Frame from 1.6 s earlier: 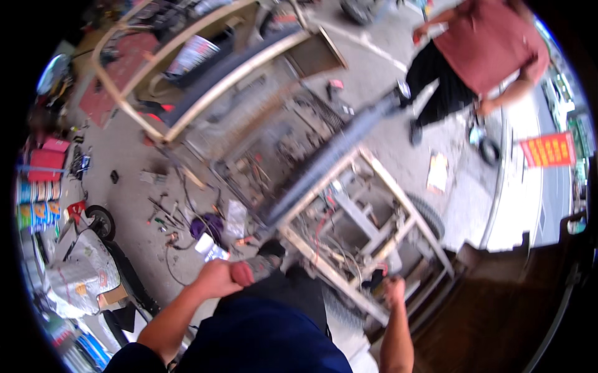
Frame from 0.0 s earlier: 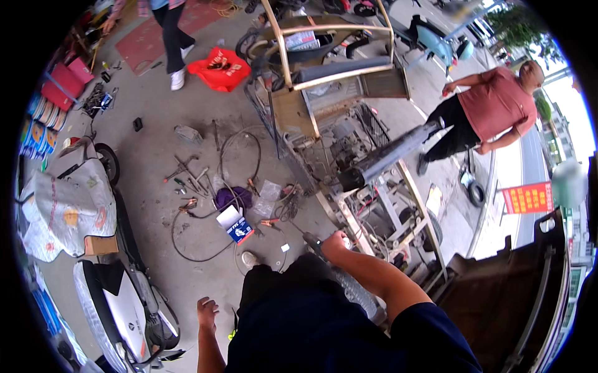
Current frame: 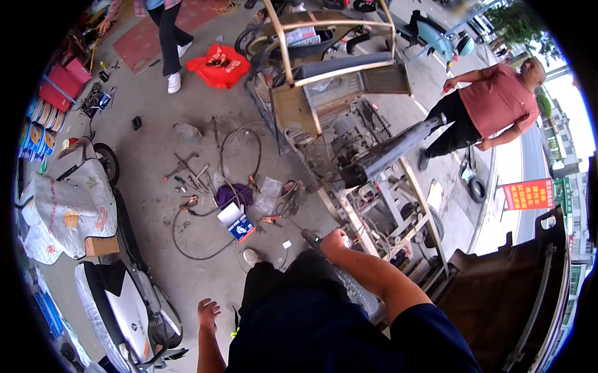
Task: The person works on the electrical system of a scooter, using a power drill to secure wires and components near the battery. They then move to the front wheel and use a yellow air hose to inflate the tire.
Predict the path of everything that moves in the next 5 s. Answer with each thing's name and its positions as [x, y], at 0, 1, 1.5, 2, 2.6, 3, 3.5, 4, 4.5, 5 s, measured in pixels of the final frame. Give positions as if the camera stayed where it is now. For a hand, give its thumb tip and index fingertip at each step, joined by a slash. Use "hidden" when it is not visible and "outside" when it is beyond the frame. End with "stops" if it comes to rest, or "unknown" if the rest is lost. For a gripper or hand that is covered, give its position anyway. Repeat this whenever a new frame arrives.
cordless power drill: [313, 241] [281, 236] [281, 236] hidden hidden hidden hidden hidden hidden hidden
yellow air hose: hidden hidden hidden [90, 250] [131, 346] [126, 363] outside outside outside [218, 361]
left hand: [213, 304]/[211, 299] [238, 371]/[238, 370] [214, 285]/[213, 283] [208, 339]/[209, 336] outside/[254, 372] outside outside outside outside outside
right hand: [330, 255]/[333, 247] [304, 250]/[305, 253] [308, 215]/[312, 214] [94, 251]/[89, 242] [131, 345]/[137, 347] [128, 368]/[133, 364] outside outside outside outside

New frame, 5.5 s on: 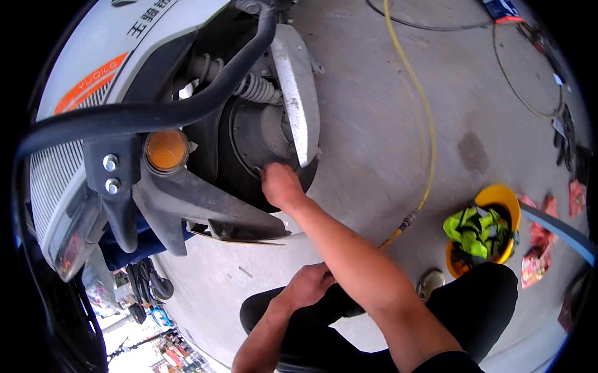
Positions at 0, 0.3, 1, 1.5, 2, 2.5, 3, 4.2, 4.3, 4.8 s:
yellow air hose: [408, 220] [388, 204] [396, 202] [396, 201] [397, 200] [396, 200] [397, 198] [396, 196] [396, 196] [341, 165]
left hand: [338, 280]/[339, 269] [326, 267]/[328, 254] [332, 280]/[330, 255] [329, 279]/[333, 259] [330, 274]/[336, 260] [330, 273]/[335, 260] [334, 269]/[333, 260] [340, 264]/[334, 255] [341, 264]/[334, 254] [296, 209]/[287, 192]
right hand: [266, 175]/[267, 179] [261, 168]/[269, 169] [258, 172]/[257, 175] [255, 171]/[263, 168] [261, 168]/[265, 171] [262, 171]/[271, 171] [261, 173]/[267, 173] [261, 174]/[268, 171] [264, 174]/[270, 172] [330, 160]/[334, 184]

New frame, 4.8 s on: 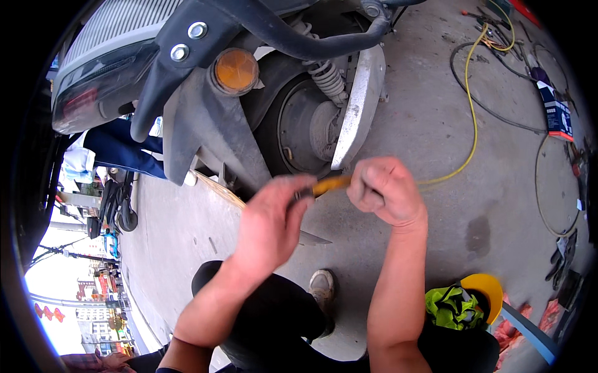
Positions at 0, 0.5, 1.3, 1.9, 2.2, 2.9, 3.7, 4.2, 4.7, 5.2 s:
yellow air hose: [374, 181] [395, 145] [396, 157] [396, 156] [386, 152] [390, 151] [387, 150] [388, 149] [387, 148] [391, 153]
left hand: [310, 202]/[311, 181] [134, 139]/[121, 101] [168, 90]/[147, 90] [166, 84]/[147, 89] [144, 89]/[117, 89] [152, 82]/[116, 79] [148, 81]/[106, 83] [146, 78]/[105, 81] [144, 81]/[104, 81] [150, 80]/[129, 89]
right hand: [368, 170]/[359, 196] [294, 171]/[302, 180] [284, 166]/[288, 166] [284, 160]/[286, 162] stops

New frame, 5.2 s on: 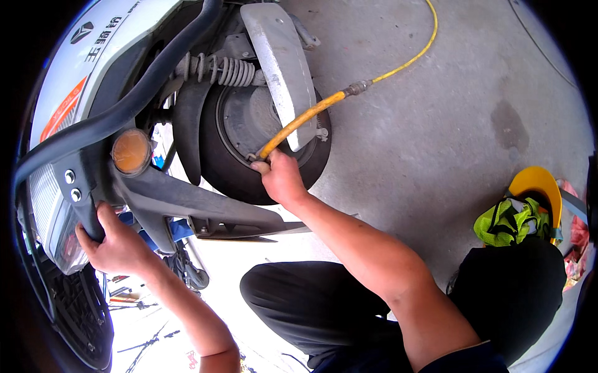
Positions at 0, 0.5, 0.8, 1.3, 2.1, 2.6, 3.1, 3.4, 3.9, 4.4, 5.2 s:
yellow air hose: [357, 89] [353, 84] [355, 84] [349, 82] [373, 81] [369, 82] [360, 81] [366, 83] [370, 84] [368, 84] [365, 83]

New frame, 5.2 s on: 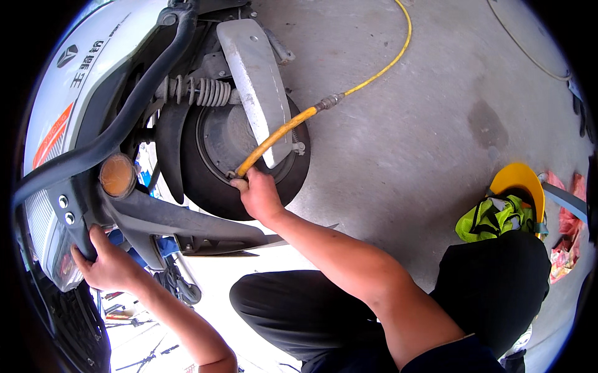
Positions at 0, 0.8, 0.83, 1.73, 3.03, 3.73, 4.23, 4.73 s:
yellow air hose: [329, 102] [329, 105] [329, 104] [330, 102] [308, 105] [512, 40] stops
left hand: [91, 224]/[78, 241] [92, 226]/[79, 239] [92, 226]/[80, 239] [91, 226]/[85, 234] [93, 227]/[86, 233] [98, 222]/[92, 227] [95, 224]/[89, 230] [94, 225]/[88, 230]
right hand: [234, 180]/[241, 175] [235, 182]/[243, 176] [236, 182]/[243, 177] [236, 182]/[241, 174] [238, 181]/[245, 177] [391, 117]/[387, 121] [265, 180]/[266, 176] [251, 182]/[251, 178]

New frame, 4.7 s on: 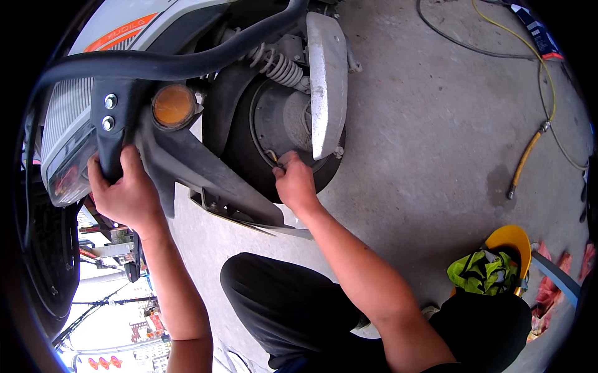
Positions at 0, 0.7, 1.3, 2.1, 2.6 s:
right hand: [283, 167]/[283, 163] [273, 153]/[276, 161] [272, 156]/[276, 162] [286, 155]/[290, 167] [276, 156]/[280, 164]

